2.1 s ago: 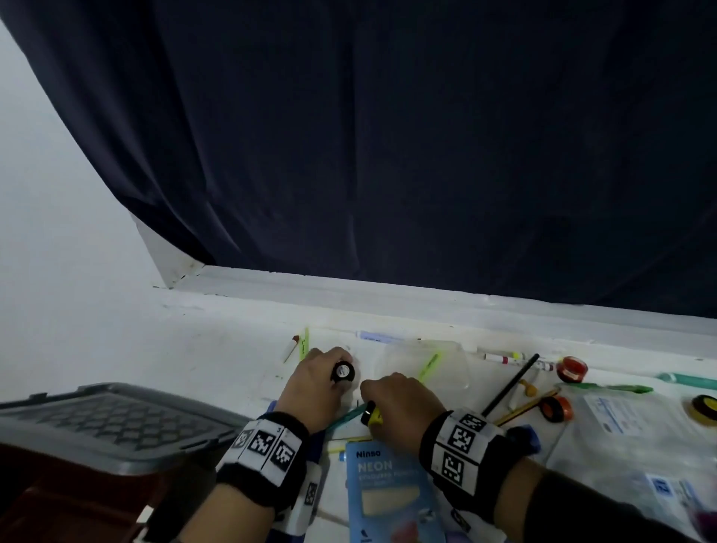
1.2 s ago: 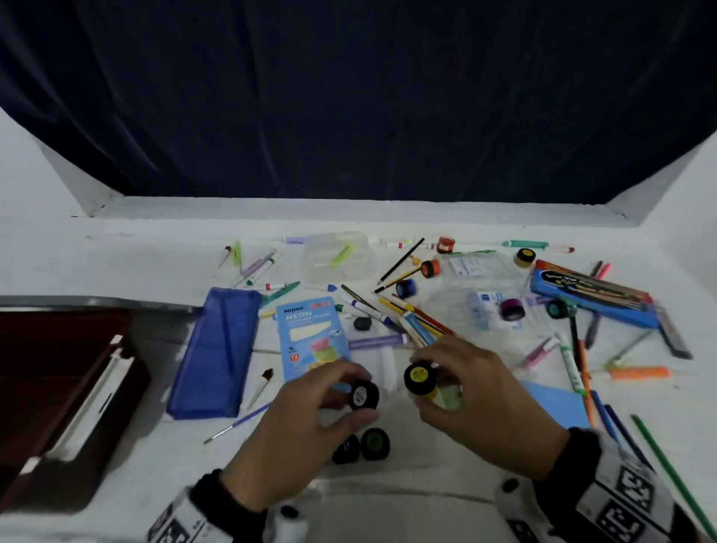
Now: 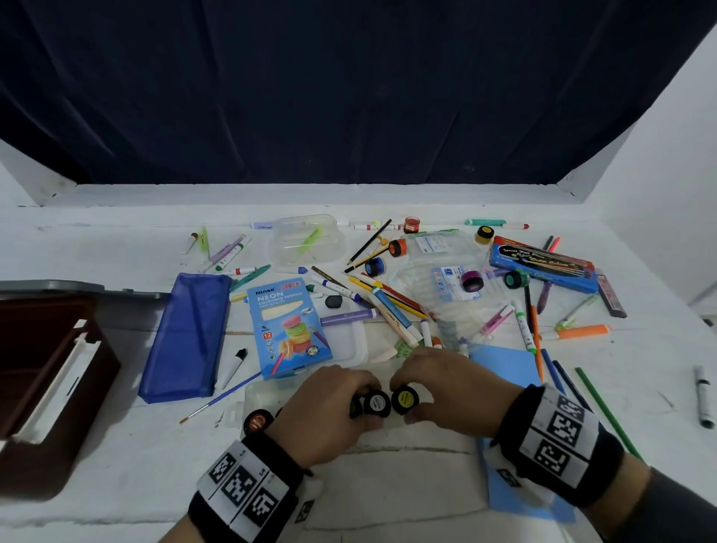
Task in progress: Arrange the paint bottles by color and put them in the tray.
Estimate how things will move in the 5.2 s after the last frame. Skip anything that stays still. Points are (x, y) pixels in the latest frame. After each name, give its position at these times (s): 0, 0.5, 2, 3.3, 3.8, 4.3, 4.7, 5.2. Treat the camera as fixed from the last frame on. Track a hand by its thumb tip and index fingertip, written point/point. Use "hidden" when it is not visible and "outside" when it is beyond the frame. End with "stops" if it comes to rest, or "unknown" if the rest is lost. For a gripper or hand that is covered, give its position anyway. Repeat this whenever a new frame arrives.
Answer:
blue paint bottle: (374, 266) (374, 266) (377, 267) (366, 376) stops
purple paint bottle: (472, 281) (472, 281) (467, 280) (399, 368) stops
left hand: (387, 415)/(387, 387) (387, 419)/(385, 379) (376, 273)/(379, 260) (383, 379)/(382, 350) (387, 378)/(384, 347) (388, 381)/(387, 356) (392, 396)/(384, 362) (389, 394)/(382, 358)
right hand: (400, 412)/(385, 381) (401, 417)/(384, 382) (463, 278)/(454, 270) (395, 381)/(386, 362) (395, 372)/(381, 366) (386, 373)/(387, 365) (402, 399)/(389, 370) (398, 397)/(396, 368)

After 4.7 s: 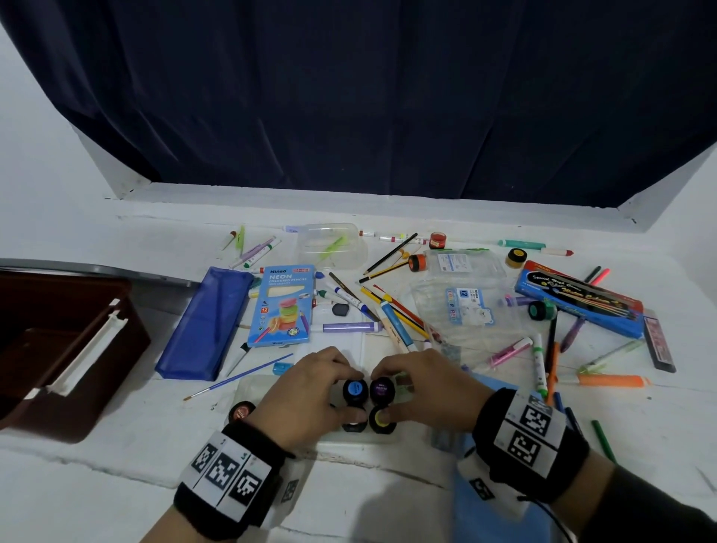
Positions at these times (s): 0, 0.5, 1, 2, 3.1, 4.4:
orange paint bottle: (417, 263) (417, 263) (417, 263) (418, 258) (328, 298) (293, 389)
teal green paint bottle: (541, 310) (541, 310) (541, 310) (546, 299) (439, 310) (316, 388)
left hand: (369, 412)/(370, 377) (368, 410)/(370, 372) (385, 375)/(383, 347) (420, 265)/(432, 258) (319, 294)/(329, 289) (304, 389)/(316, 368)
right hand: (377, 417)/(372, 386) (373, 415)/(379, 385) (403, 374)/(400, 348) (546, 301)/(539, 295) (441, 319)/(431, 302) (320, 385)/(315, 370)

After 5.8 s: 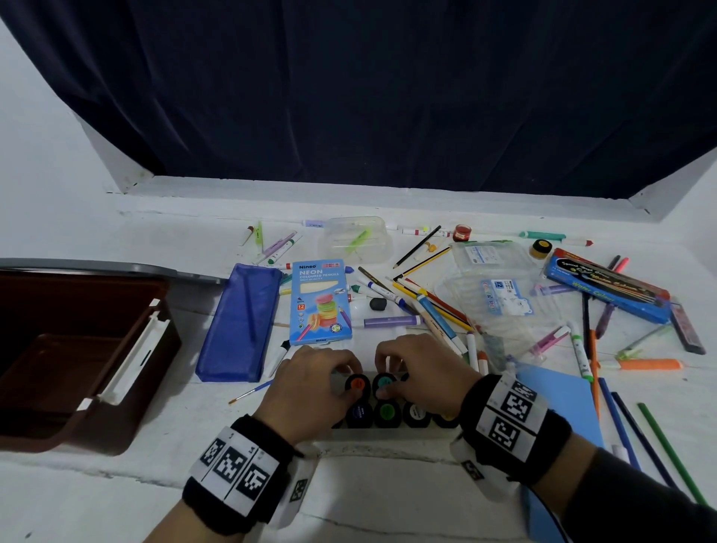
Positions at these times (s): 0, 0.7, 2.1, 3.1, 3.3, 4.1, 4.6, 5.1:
red paint bottle: (462, 234) (462, 234) (467, 221) (307, 290) (283, 344) (297, 376) (306, 384) (292, 460)
ochre yellow paint bottle: (540, 249) (540, 249) (546, 236) (435, 307) (385, 350) (338, 378) (333, 382) (323, 454)
left hand: (362, 382)/(360, 369) (432, 304)/(431, 301) (468, 226)/(475, 219) (300, 278)/(322, 281) (282, 338)/(290, 331) (319, 397)/(317, 365) (322, 402)/(324, 367) (320, 443)/(322, 364)
right hand: (373, 391)/(380, 372) (468, 321)/(469, 304) (547, 234)/(539, 230) (435, 312)/(437, 299) (383, 354)/(380, 338) (327, 386)/(323, 370) (325, 385)/(315, 367) (399, 407)/(391, 351)

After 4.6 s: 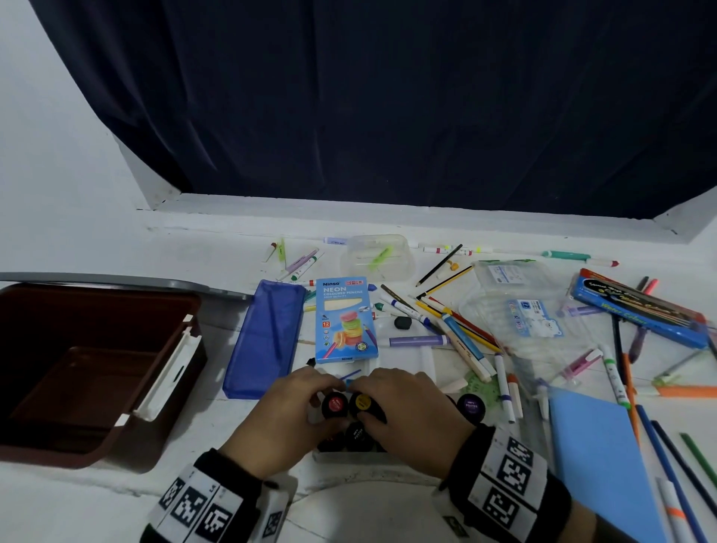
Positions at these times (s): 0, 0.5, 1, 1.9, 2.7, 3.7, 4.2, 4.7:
red paint bottle: (334, 404) (321, 481) stops
ochre yellow paint bottle: (362, 403) (351, 477) stops
clear lidded paint tray: (387, 431) (401, 423) (398, 421) (403, 495) (400, 501) (403, 502) (401, 501) (400, 492)
left hand: (351, 424)/(353, 387) (349, 467)/(350, 384) (345, 467)/(352, 398) outside/(347, 463) (359, 443)/(336, 401) (314, 523)/(321, 493) (313, 522)/(317, 507) (310, 507)/(301, 528)
right hand: (355, 406)/(344, 387) (432, 431)/(420, 372) (456, 466)/(444, 393) outside/(464, 458) (463, 438)/(475, 403) (495, 505)/(506, 485) (468, 496)/(473, 454) (469, 493)/(501, 490)

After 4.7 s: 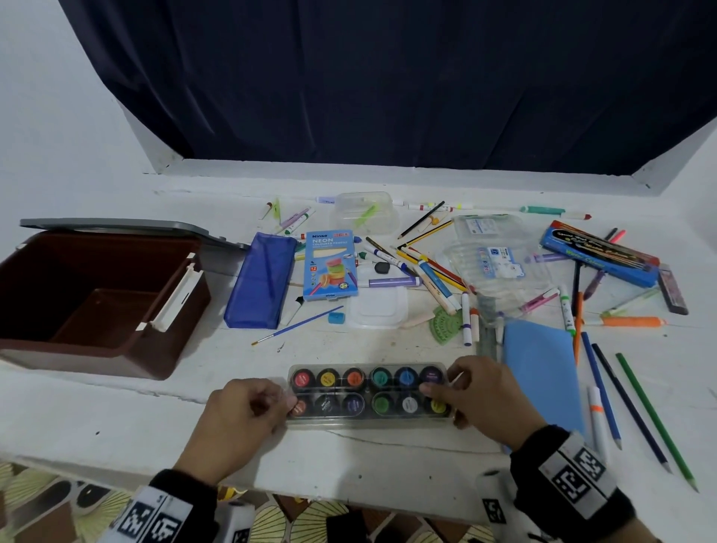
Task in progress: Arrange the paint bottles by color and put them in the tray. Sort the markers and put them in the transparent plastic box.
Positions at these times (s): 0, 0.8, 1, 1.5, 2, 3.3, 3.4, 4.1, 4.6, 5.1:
clear lidded paint tray: (369, 394) (360, 358) (362, 358) (353, 356) (283, 278) (107, 286) (107, 285) (113, 298) (101, 301) (127, 300)
left hand: (294, 399)/(286, 413) (292, 363)/(289, 356) (292, 361)/(289, 356) (296, 361)/(299, 365) (180, 271)/(176, 228) outside/(15, 252) outside/(21, 255) (5, 286)/(35, 263) (1, 282)/(37, 261) (57, 269)/(73, 232)
right hand: (421, 388)/(449, 390) (422, 356)/(452, 381) (414, 356)/(429, 340) (380, 383)/(380, 326) (320, 322)/(325, 249) (106, 307)/(125, 264) (110, 304)/(125, 263) (140, 322)/(132, 276) (128, 314)/(127, 280) (155, 262)/(156, 249)

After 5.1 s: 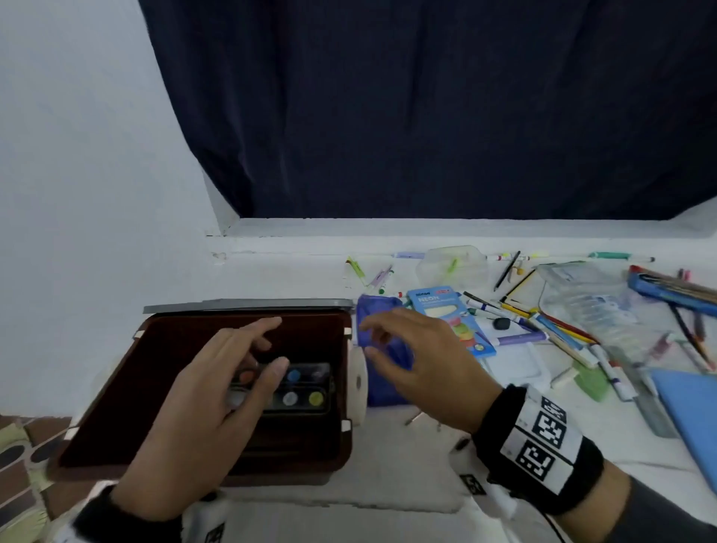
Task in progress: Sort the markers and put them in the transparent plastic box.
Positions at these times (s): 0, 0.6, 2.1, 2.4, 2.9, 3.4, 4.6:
transparent plastic box: (453, 266) (453, 266) (460, 250) (503, 215) (539, 377) (557, 402) (578, 421)
translucent white plastic lid: (514, 365) (514, 365) (524, 310) (549, 301) (564, 369) (589, 402) (589, 420)
left hand: (281, 370)/(285, 323) (568, 388)/(548, 363) (465, 259)/(440, 228) (492, 211)/(479, 208) (526, 340)/(500, 368) (531, 363)/(522, 395) (512, 403)/(505, 405)
right hand: (366, 349)/(360, 332) (639, 379)/(631, 368) (550, 314)/(540, 317) (573, 293)/(571, 304) (609, 373)/(589, 382) (626, 414)/(638, 421) (623, 422)/(582, 386)

